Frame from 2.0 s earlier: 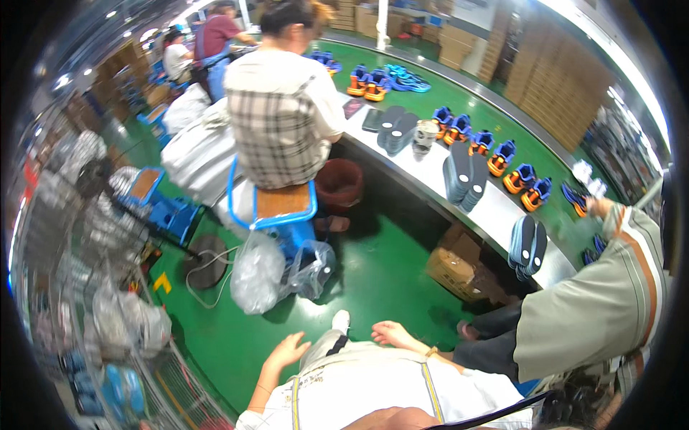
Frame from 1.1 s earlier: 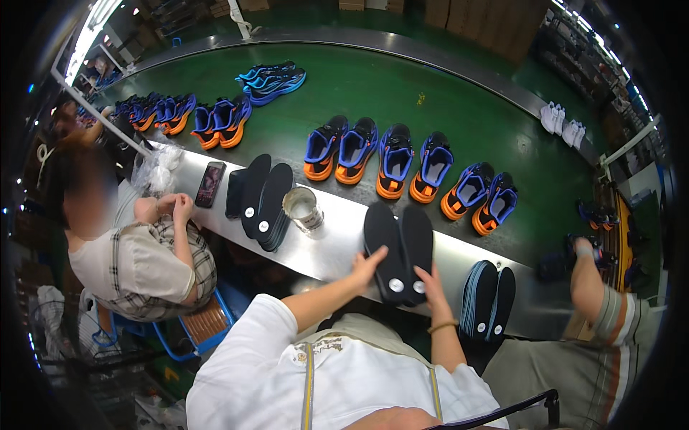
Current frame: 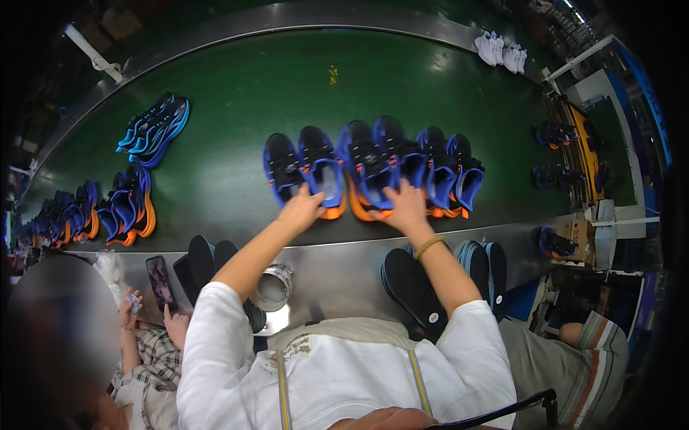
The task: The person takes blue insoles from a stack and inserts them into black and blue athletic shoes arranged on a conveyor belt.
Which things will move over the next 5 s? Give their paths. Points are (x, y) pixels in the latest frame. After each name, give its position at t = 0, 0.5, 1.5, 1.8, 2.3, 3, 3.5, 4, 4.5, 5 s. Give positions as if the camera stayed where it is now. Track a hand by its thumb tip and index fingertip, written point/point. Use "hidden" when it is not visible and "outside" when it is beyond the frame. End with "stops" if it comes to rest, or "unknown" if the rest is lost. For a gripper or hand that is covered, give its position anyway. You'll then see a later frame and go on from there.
black and blue shoe with orange heel: (284, 169) (346, 177) (345, 187) stops
black and blue shoe with orange heel: (321, 172) (369, 158) stops
black and blue shoe with orange heel: (364, 170) (404, 156) stops
black and blue shoe with orange heel: (401, 159) (435, 152) stops
black and blue shoe with orange heel: (437, 172) (466, 167) stops
black and blue shoe with orange heel: (465, 174) (493, 177) stops
blue insole with black top: hidden (409, 282) (412, 219) (442, 281) hidden hidden hidden hidden hidden hidden
blue insole with black top: (228, 263) (228, 263) (228, 263) (228, 263) (228, 263) (402, 237) (426, 214) (358, 191) (362, 202) (364, 199)
blue insole with black top: (201, 261) (201, 261) (201, 261) (201, 261) (236, 273) (238, 276) (227, 203) (319, 124) (318, 135) (330, 133)
left hand: (321, 211)/(321, 198) (352, 169)/(341, 146) (338, 165)/(340, 151) (332, 239)/(328, 222) (246, 308)/(234, 312) (292, 309)/(261, 304) (265, 236)/(263, 221) (338, 155)/(330, 158) (343, 164)/(340, 162) (345, 167)/(340, 164)
right hand: (373, 215)/(386, 190) (417, 305)/(427, 283) (428, 251)/(430, 242) (437, 314)/(445, 299) (326, 306)/(316, 292) (408, 248)/(396, 244) (440, 244)/(444, 241) (369, 207)/(371, 208) (376, 219)/(377, 217) (366, 219)/(376, 210)

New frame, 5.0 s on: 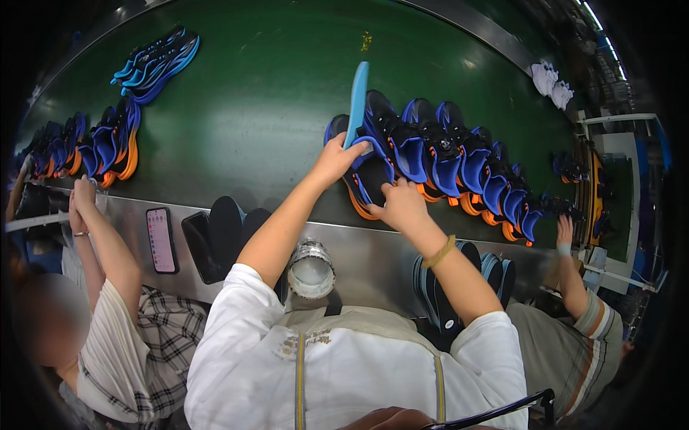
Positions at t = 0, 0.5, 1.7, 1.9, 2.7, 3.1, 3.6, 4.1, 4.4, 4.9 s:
black and blue shoe with orange heel: (362, 169) (357, 167) (347, 175) (314, 139) (298, 124) stops
black and blue shoe with orange heel: (396, 140) (396, 140) (396, 140) (396, 140) (375, 146) (366, 153) (366, 157) stops
blue insole with black top: (374, 181) (368, 174) (357, 189) (318, 139) (307, 127) stops
blue insole with black top: (356, 104) (369, 111) (370, 153) (282, 83) (431, 194) (383, 175) (376, 169) (378, 172) (371, 172) (370, 172)
left hand: (366, 144)/(360, 140) (364, 147)/(359, 145) (338, 168)/(333, 150) (293, 108)/(252, 95) (379, 114)/(367, 107) (371, 126)/(362, 126) (375, 137)/(372, 140) (372, 137)/(362, 132) (368, 137)/(364, 135) (365, 134)/(358, 124)
right hand: (376, 204)/(387, 197) (366, 186)/(369, 185) (366, 245)/(370, 228) (348, 233)/(357, 202) (433, 194)/(434, 196) (381, 185)/(387, 186) (379, 172)/(381, 173) (388, 188)/(390, 186) (370, 172)/(373, 173) (371, 181)/(371, 182)

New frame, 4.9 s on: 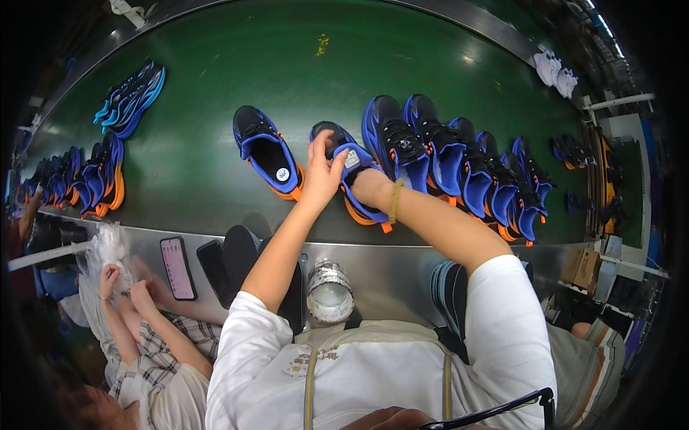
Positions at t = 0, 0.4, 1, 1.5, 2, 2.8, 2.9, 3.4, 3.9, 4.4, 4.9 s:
black and blue shoe with orange heel: (348, 173) (345, 170) (312, 159) (305, 146) stops
black and blue shoe with orange heel: (396, 147) (396, 147) (396, 147) (396, 147) (392, 176) (383, 176) (383, 175) (380, 174) (378, 174) (371, 174) (351, 167)
blue insole with black top: hidden hidden (480, 294) (475, 297) (438, 207) (399, 187) (399, 187) (396, 187) (392, 185) (386, 192) (361, 183)
blue insole with black top: (357, 183) (357, 186) (309, 152) stops
left hand: (342, 150)/(334, 138) (352, 168)/(345, 148) (286, 127)/(281, 122) (404, 169)/(391, 121) (405, 144)/(383, 155) (391, 154)/(373, 148) (391, 154)/(373, 147) (384, 156)/(376, 162) (378, 150)/(370, 141) (379, 174)/(377, 153) (344, 151)/(342, 136)
right hand: (356, 194)/(357, 194) (358, 215)/(360, 200) (380, 263)/(381, 238) (463, 326)/(480, 316) (449, 232)/(452, 232) (402, 216)/(412, 202) (404, 216)/(413, 203) (392, 196)/(394, 196) (390, 200)/(391, 197) (401, 221)/(407, 212) (381, 225)/(384, 218)

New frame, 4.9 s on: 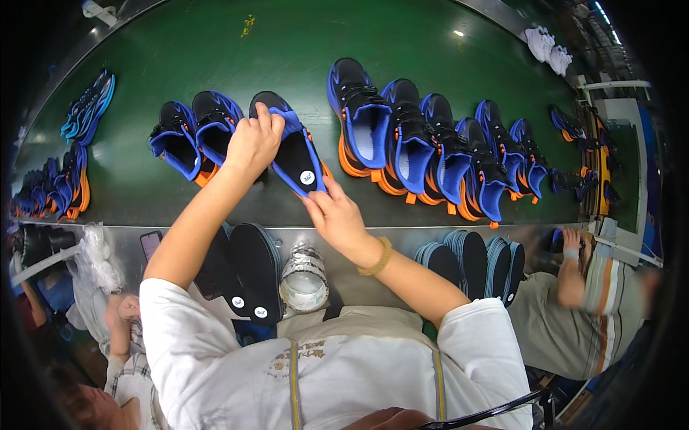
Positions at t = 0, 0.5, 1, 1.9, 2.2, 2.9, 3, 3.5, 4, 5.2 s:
black and blue shoe with orange heel: (358, 118) (358, 118) (358, 118) (358, 118) (358, 118) (372, 152) (375, 156) (373, 156) stops
black and blue shoe with orange heel: (406, 138) (406, 138) (404, 136) (431, 135) stops
black and blue shoe with orange heel: (444, 148) (444, 148) (449, 145) (469, 140) stops
black and blue shoe with orange heel: (479, 172) (479, 172) (483, 175) (499, 163) stops
blue insole with black top: (473, 263) (473, 263) (473, 263) (473, 263) (479, 262) (417, 187) (401, 177) (390, 167) (381, 165) hidden
left hand: (274, 131)/(269, 117) (279, 134)/(276, 108) (275, 133)/(269, 130) (258, 133)/(256, 136) (293, 109)/(285, 122) (379, 117)/(373, 132) (381, 123)/(376, 137) (387, 131)/(374, 135) (378, 128)/(374, 138) (387, 153)/(373, 136)
right hand: (310, 207)/(314, 199) (276, 195)/(277, 153) (390, 194)/(412, 159) (478, 239)/(485, 219) (475, 290)/(486, 273) (426, 189)/(424, 190) (406, 181)/(405, 182) (401, 193)/(407, 185) (382, 174)/(381, 170) (375, 177)/(374, 173)

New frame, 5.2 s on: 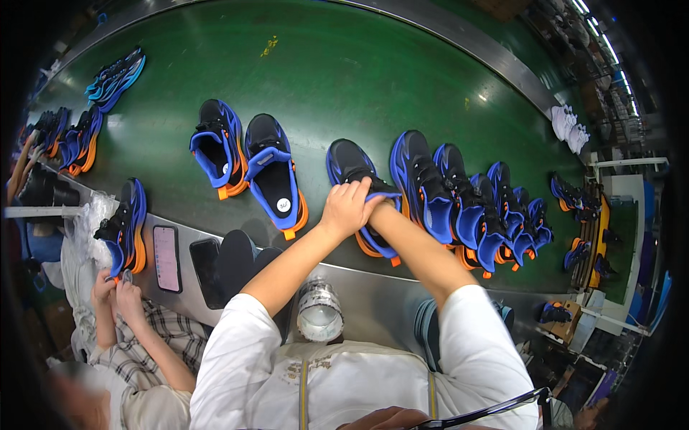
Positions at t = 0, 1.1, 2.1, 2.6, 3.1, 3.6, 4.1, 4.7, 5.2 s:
black and blue shoe with orange heel: (362, 198) (349, 189) stops
black and blue shoe with orange heel: (423, 187) (423, 187) (411, 184) (405, 209) (407, 209) (404, 209) stops
blue insole with black top: (433, 340) (433, 340) (508, 284) (422, 226) (424, 231) (418, 224) (414, 223) (415, 227) (416, 233)
left hand: (378, 198)/(368, 179) (343, 177)/(338, 170) (427, 165)/(415, 153) (428, 184)/(410, 197) (432, 192)/(419, 188) (430, 194)/(419, 192) (434, 191)/(420, 189) (431, 207)/(421, 191) (421, 215)/(423, 203)
right hand: (364, 218)/(365, 213) (358, 242)/(357, 236) (492, 319)/(506, 305) (422, 235)/(422, 232) (427, 246)/(427, 241) (411, 230)/(414, 224) (415, 238)/(407, 224) (406, 236)/(402, 221) (426, 272)/(430, 262)

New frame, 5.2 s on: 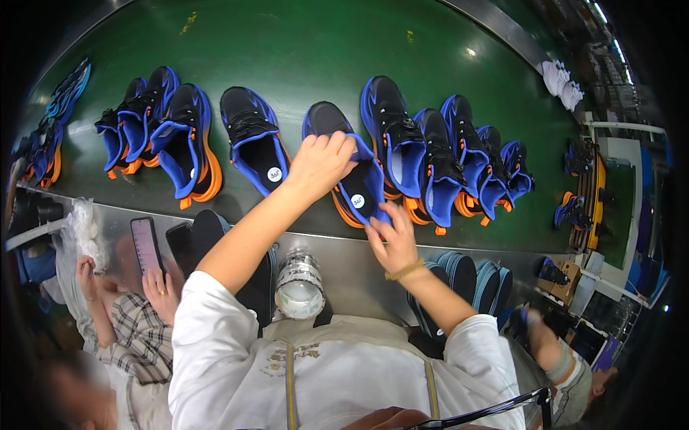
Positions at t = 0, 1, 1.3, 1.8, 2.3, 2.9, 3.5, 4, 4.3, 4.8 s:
black and blue shoe with orange heel: (344, 163) (328, 165) (322, 158) stops
black and blue shoe with orange heel: (393, 137) (393, 137) (393, 137) (384, 140) (395, 171) (391, 171) (386, 169) (383, 169) stops
black and blue shoe with orange heel: (435, 169) (435, 149) (447, 147) (435, 142) stops
blue insole with black top: (354, 187) (335, 178) stops
blue insole with black top: hidden hidden (466, 288) (469, 287) (449, 236) (413, 196) (403, 187) (398, 182) (394, 181) (387, 177)
left hand: (350, 165)/(346, 148) (318, 138)/(313, 145) (348, 131)/(339, 144) (402, 120)/(387, 108) (412, 148)/(390, 154) (410, 154)/(392, 156) (402, 145)/(388, 157) (396, 147)/(382, 158) (396, 149)/(384, 160) (396, 146)/(383, 152)
right hand: (366, 232)/(370, 220) (435, 187)/(451, 183) (452, 192)/(465, 183) (460, 311)/(475, 295) (446, 230)/(445, 228) (414, 200)/(413, 197) (406, 202)/(408, 198) (397, 191)/(397, 185) (389, 189)/(389, 186) (386, 195)/(382, 186)

